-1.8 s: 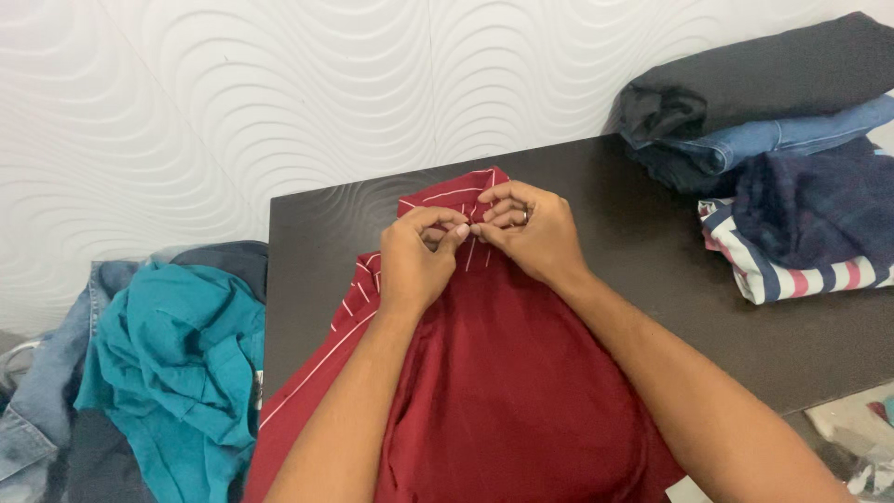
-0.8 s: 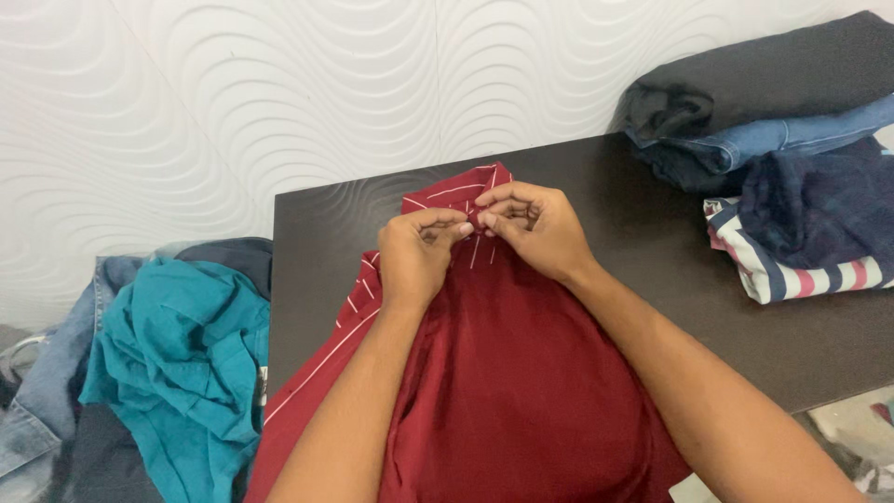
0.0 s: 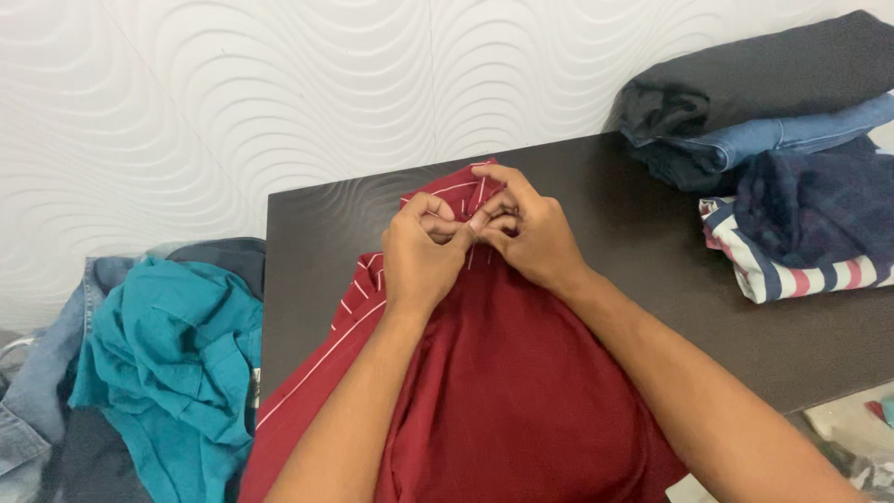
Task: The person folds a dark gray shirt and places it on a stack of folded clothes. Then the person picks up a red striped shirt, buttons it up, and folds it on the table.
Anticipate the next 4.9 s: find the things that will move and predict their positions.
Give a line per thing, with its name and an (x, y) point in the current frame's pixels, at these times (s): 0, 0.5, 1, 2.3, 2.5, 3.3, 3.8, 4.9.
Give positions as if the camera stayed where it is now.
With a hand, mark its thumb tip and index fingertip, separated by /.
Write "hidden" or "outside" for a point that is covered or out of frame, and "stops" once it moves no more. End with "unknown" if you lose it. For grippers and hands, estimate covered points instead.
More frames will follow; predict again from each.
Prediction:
right hand: (480, 228)/(477, 171) (477, 224)/(498, 151) (481, 222)/(493, 162) (481, 222)/(489, 166) (484, 220)/(488, 167) (480, 231)/(480, 174) (488, 223)/(488, 166) (489, 236)/(480, 187)

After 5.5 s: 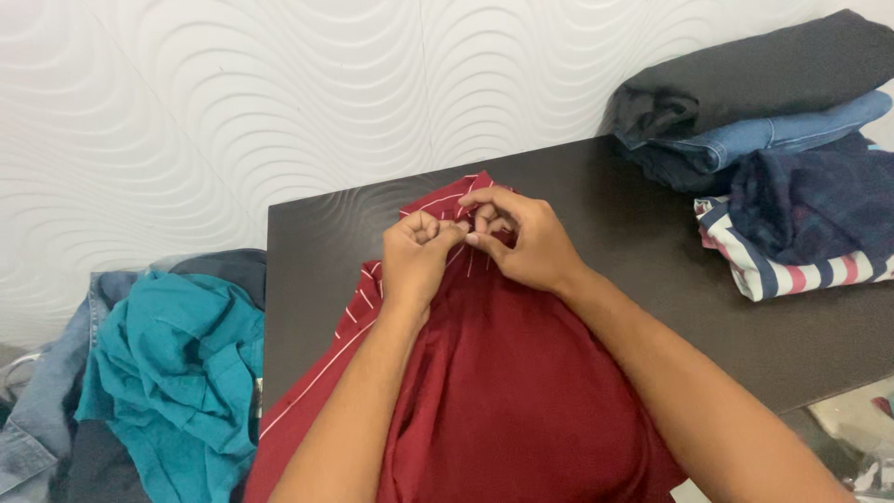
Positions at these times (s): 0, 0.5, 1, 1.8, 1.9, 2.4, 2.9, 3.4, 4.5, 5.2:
red shirt with white stripes: (489, 374) (487, 374) (487, 375) (481, 373) (482, 375) (474, 393) (464, 417) outside (530, 431) (512, 452)
left hand: (456, 228)/(435, 242) (461, 231)/(440, 249) (460, 227)/(435, 243) (432, 202)/(405, 225) (436, 214)/(411, 230) (375, 309)/(362, 282) (381, 288)/(359, 268) (356, 271)/(305, 204) unknown
right hand: (472, 240)/(462, 205) (484, 238)/(462, 217) (477, 235)/(463, 210) (481, 247)/(474, 244) (478, 280)/(466, 276) (482, 256)/(479, 220) (503, 250)/(512, 232) (842, 145)/(880, 129) outside outside

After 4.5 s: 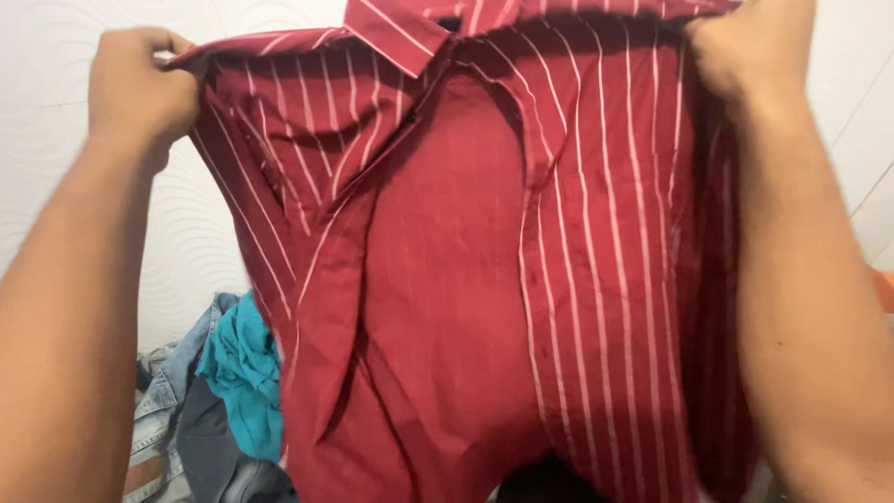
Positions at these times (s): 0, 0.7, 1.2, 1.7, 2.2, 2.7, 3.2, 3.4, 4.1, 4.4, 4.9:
red shirt with white stripes: (468, 258) (468, 289) (490, 348) (482, 331) stops
left hand: (210, 61)/(212, 60) (297, 124)/(270, 144) (378, 228)/(360, 225) (462, 248)/(450, 254) (471, 256)/(462, 264) (464, 259)/(465, 259) (467, 250)/(459, 254) (464, 250)/(459, 249) (465, 263)/(469, 259) (466, 256)/(469, 250) (469, 257)/(471, 251)
right hand: (700, 31)/(707, 8) (713, 98)/(721, 87) (556, 239)/(566, 223) (493, 240)/(506, 225) (486, 250)/(488, 244) (487, 250)/(486, 244) (494, 249)/(488, 241) (488, 256)/(489, 241) (505, 240)/(499, 235) (500, 244)/(495, 232) (496, 244)/(491, 233)

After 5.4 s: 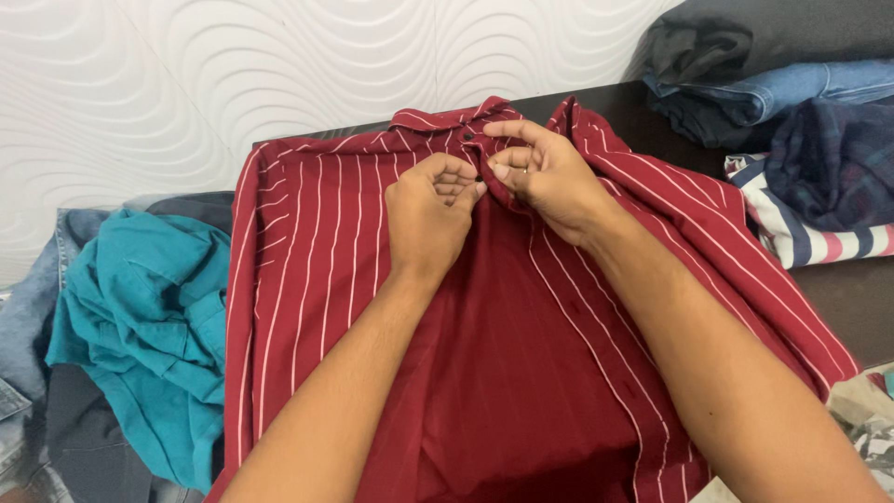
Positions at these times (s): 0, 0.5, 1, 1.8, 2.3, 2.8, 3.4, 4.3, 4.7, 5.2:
left hand: (482, 184)/(476, 176) (479, 187)/(464, 181) (473, 185)/(461, 177) (470, 176)/(453, 176) (466, 178)/(445, 182) (474, 182)/(451, 181) (472, 178)/(449, 179) (472, 182)/(444, 167) (471, 182)/(451, 172) (441, 188)/(439, 154)
right hand: (497, 172)/(488, 132) (493, 176)/(483, 136) (486, 194)/(484, 135) (478, 192)/(479, 133) (477, 190)/(477, 134) (480, 188)/(485, 129) (486, 181)/(487, 129) (483, 184)/(487, 134) (490, 179)/(484, 137) (523, 168)/(517, 138)

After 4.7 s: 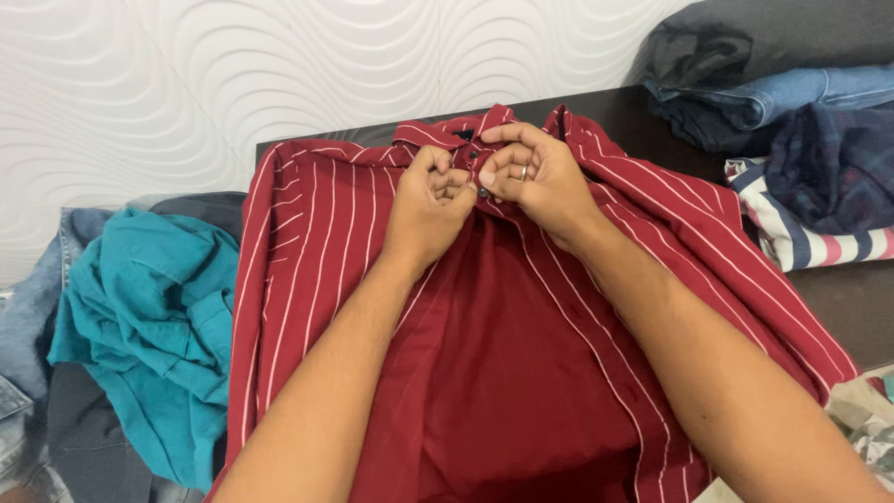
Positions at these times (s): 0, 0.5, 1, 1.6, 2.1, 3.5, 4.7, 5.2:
red shirt with white stripes: (486, 307) (478, 304) (476, 288) (472, 290) (477, 291) (487, 306) (497, 300) (495, 301)
left hand: (471, 185)/(450, 175) (440, 191)/(439, 157) (436, 170)/(426, 134) (430, 154)/(411, 145) (433, 141)/(415, 149) (481, 236)/(462, 233) (497, 225)/(496, 217) (499, 227)/(495, 214)
right hand: (489, 181)/(484, 140) (522, 170)/(515, 142) (481, 165)/(487, 134) (505, 142)/(508, 129) (505, 215)/(508, 197) (523, 194)/(516, 191) (511, 201)/(502, 196) (508, 205)/(498, 203)

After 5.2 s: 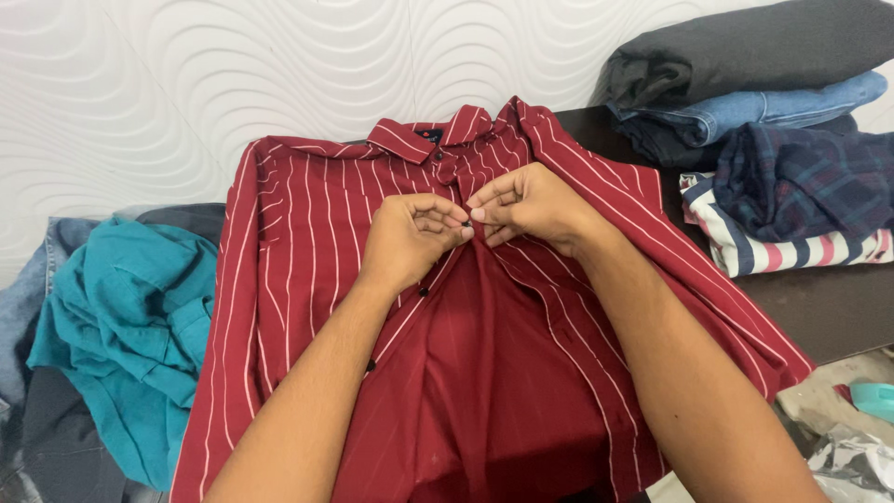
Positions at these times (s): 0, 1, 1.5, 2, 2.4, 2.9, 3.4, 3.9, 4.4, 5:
red shirt with white stripes: (467, 305) (469, 304) (468, 304) (469, 307) (468, 307) (469, 307) (469, 301) (463, 285) (459, 285) (453, 323)
left hand: (469, 234)/(466, 222) (468, 216)/(457, 217) (453, 223)/(430, 196) (454, 227)/(409, 178) (457, 229)/(427, 180) (458, 227)/(433, 173) (426, 202)/(405, 164) (420, 183)/(384, 145) (409, 157)/(370, 138) (408, 343)/(357, 328)
right hand: (478, 212)/(469, 211) (473, 226)/(464, 214) (471, 232)/(461, 213) (474, 231)/(463, 207) (472, 235)/(463, 206) (472, 217)/(461, 206) (522, 162)/(515, 142) (479, 172)/(483, 141) (503, 134)/(505, 128) (467, 392)/(464, 354)

